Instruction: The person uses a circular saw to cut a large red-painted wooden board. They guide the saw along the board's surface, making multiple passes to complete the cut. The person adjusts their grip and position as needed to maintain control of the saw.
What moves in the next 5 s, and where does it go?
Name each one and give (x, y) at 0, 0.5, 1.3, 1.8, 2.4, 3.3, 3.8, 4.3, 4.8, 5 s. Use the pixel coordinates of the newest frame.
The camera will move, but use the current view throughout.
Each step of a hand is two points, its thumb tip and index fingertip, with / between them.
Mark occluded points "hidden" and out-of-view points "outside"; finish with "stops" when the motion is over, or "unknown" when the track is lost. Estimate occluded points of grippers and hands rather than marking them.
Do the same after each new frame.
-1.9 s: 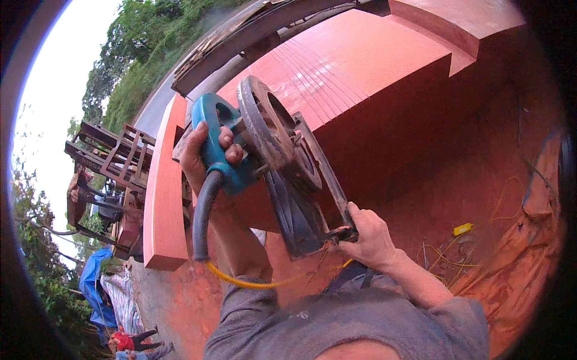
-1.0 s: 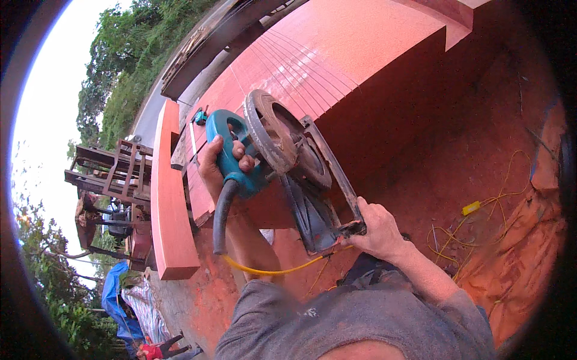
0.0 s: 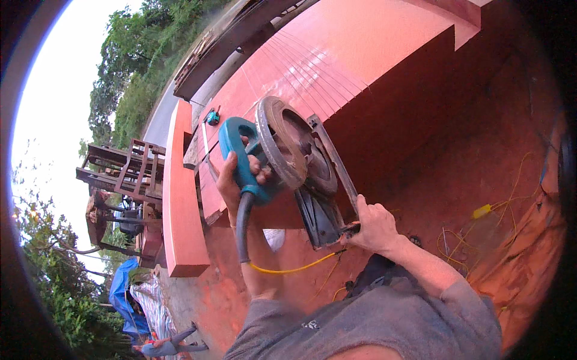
teal circular saw: (284, 166) (286, 163) (285, 159) (285, 156) (288, 159) (286, 154) (286, 154) (284, 150) (282, 138) (280, 134)
left hand: (227, 151)/(247, 141) (225, 137)/(243, 134) (228, 137)/(245, 135) (229, 135)/(245, 132) (228, 137)/(244, 134) (226, 133)/(242, 129) (227, 138)/(243, 133) (226, 132)/(242, 128) (228, 120)/(242, 118) (229, 115)/(243, 115)
right hand: (343, 243)/(361, 198) (347, 239)/(363, 191) (345, 232)/(360, 187) (344, 227)/(359, 183) (352, 232)/(365, 188) (349, 225)/(360, 181) (349, 225)/(361, 184) (348, 222)/(357, 181) (345, 210)/(354, 167) (342, 204)/(352, 161)

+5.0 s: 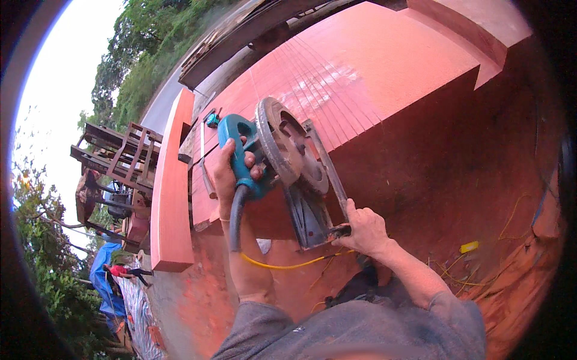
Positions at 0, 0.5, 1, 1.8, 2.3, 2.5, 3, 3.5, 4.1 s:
teal circular saw: (279, 165) (277, 163) (275, 151) (270, 139) (267, 128) (265, 122) (259, 112) (257, 100) (254, 99)
left hand: (226, 139)/(242, 138) (232, 131)/(245, 133) (236, 118)/(248, 124) (233, 104)/(243, 108) (231, 94)/(241, 100) (231, 91)/(240, 97) (229, 82)/(237, 87) (227, 73)/(236, 79) (227, 71)/(235, 76)
right hand: (334, 242)/(351, 199) (335, 238)/(351, 192) (333, 225)/(349, 181) (327, 208)/(341, 163) (322, 195)/(335, 149) (319, 189)/(333, 145) (311, 176)/(326, 136) (305, 161)/(320, 124) (301, 154)/(315, 119)

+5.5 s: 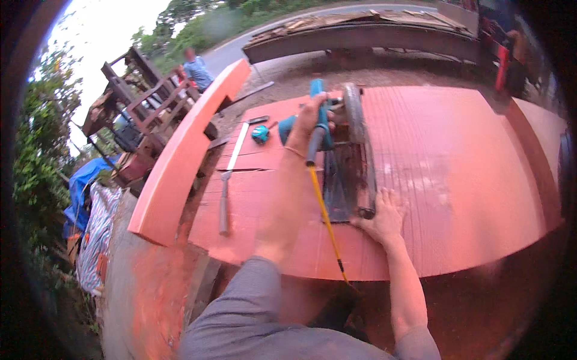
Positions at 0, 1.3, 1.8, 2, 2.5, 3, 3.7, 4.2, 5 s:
teal circular saw: (337, 139) (336, 122) (334, 125) (334, 137) (340, 186) (340, 162) (341, 124) (342, 112) (342, 98)
left hand: (323, 93)/(329, 102) (317, 76)/(322, 85) (315, 79)/(321, 89) (313, 89)/(321, 99) (307, 137)/(319, 142) (315, 109)/(323, 118) (322, 79)/(328, 88) (324, 70)/(328, 79) (325, 55)/(329, 65)
right hand: (353, 223)/(381, 191) (347, 197)/(374, 169) (344, 204)/(372, 180) (343, 219)/(373, 192) unknown

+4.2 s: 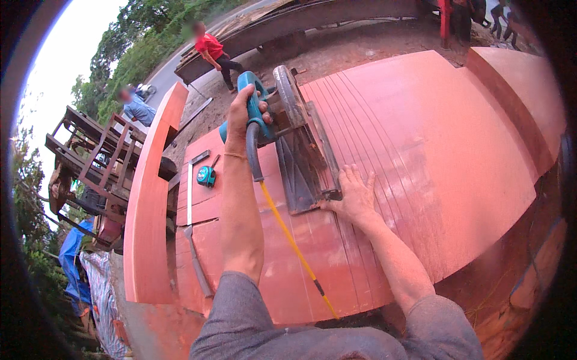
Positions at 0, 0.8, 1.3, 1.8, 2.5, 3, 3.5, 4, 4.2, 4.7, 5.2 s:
teal circular saw: (284, 129) (280, 108) (277, 97) (276, 88) (274, 84) (273, 82) (273, 81) (273, 80) (272, 79) (262, 76) (210, 163)
left hand: (248, 85)/(256, 92) (245, 64)/(254, 73) (245, 55)/(252, 64) (246, 50)/(252, 58) (252, 47)/(255, 54) (255, 49)/(255, 53) (253, 49)/(255, 53) (257, 49)/(259, 55) (257, 50)/(258, 54) (250, 64)/(244, 57) (151, 216)/(150, 174)

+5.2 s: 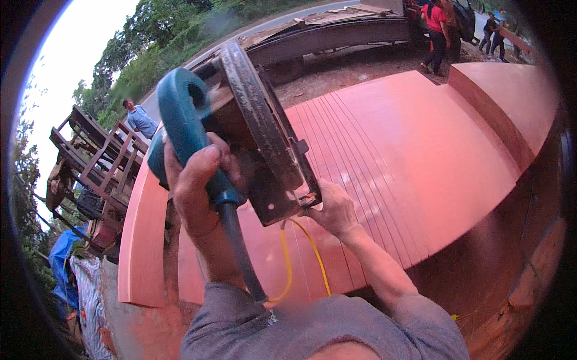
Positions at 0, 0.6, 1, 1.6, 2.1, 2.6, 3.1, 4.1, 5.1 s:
teal circular saw: (239, 142) outside outside (323, 355) (320, 347) (317, 342) (318, 343) (318, 335) (315, 315)
left hand: (211, 151)/(206, 132) outside outside outside/(293, 341) (272, 352)/(292, 335) outside/(299, 342) outside/(296, 339) (281, 351)/(291, 326) (274, 314)/(286, 295)
right hand: (299, 214)/(316, 185) outside/(366, 353) outside outside/(376, 358) outside/(374, 348) outside/(372, 345) outside/(372, 347) outside/(372, 339) (342, 357)/(369, 323)

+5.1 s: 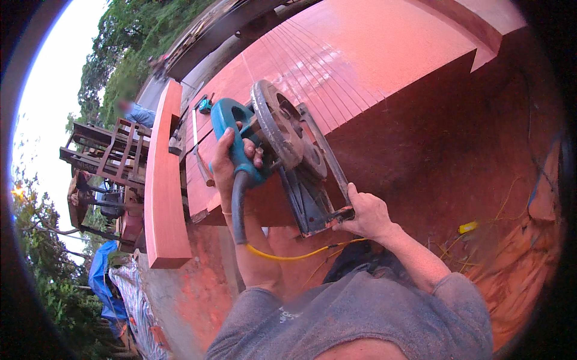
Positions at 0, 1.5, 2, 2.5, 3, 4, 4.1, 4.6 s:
teal circular saw: (274, 151) (264, 123) (264, 116) (262, 108) (256, 102) (253, 89) (252, 87) (249, 80)
left hand: (225, 128)/(239, 123) (227, 97)/(238, 102) (228, 88)/(237, 94) (227, 81)/(238, 88) (223, 75)/(234, 80) (218, 64)/(226, 67) (218, 63)/(226, 66) (218, 57)/(225, 60)
right hand: (332, 228)/(351, 184) (324, 193)/(340, 152) (321, 183)/(338, 141) (317, 175)/(331, 130) (309, 165)/(327, 124) (300, 145)/(315, 107) (299, 143)/(313, 105) (294, 132)/(308, 98)

